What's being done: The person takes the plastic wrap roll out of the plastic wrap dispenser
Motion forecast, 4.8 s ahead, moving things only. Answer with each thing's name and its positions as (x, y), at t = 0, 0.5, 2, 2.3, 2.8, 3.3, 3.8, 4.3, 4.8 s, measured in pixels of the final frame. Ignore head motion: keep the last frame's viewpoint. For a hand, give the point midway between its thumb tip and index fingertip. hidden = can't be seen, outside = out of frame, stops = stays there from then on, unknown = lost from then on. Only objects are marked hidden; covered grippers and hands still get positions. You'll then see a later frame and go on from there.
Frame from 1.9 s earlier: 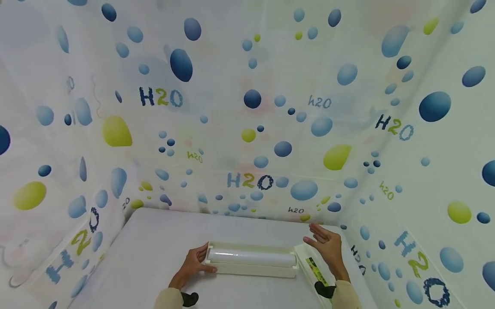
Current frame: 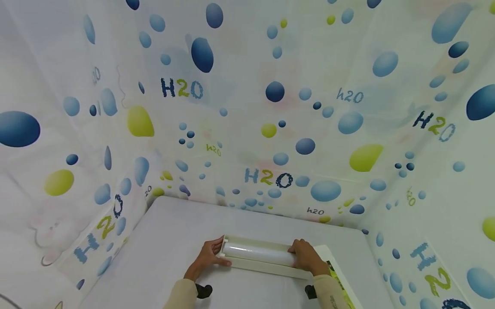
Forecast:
plastic wrap roll: (263, 253) (262, 253) (265, 249) (266, 247) (267, 244) (268, 239) (268, 236) stops
right hand: (284, 258) (283, 257) (289, 254) (289, 253) (290, 250) (290, 246) (291, 243) (290, 241) (291, 239)

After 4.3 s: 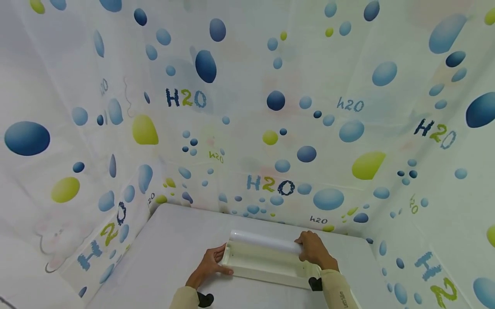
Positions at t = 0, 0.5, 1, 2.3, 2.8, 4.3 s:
plastic wrap roll: (270, 242) (271, 240) (270, 238) (271, 229) stops
right hand: (293, 249) (293, 247) (293, 245) (291, 238) (292, 237) (288, 235)

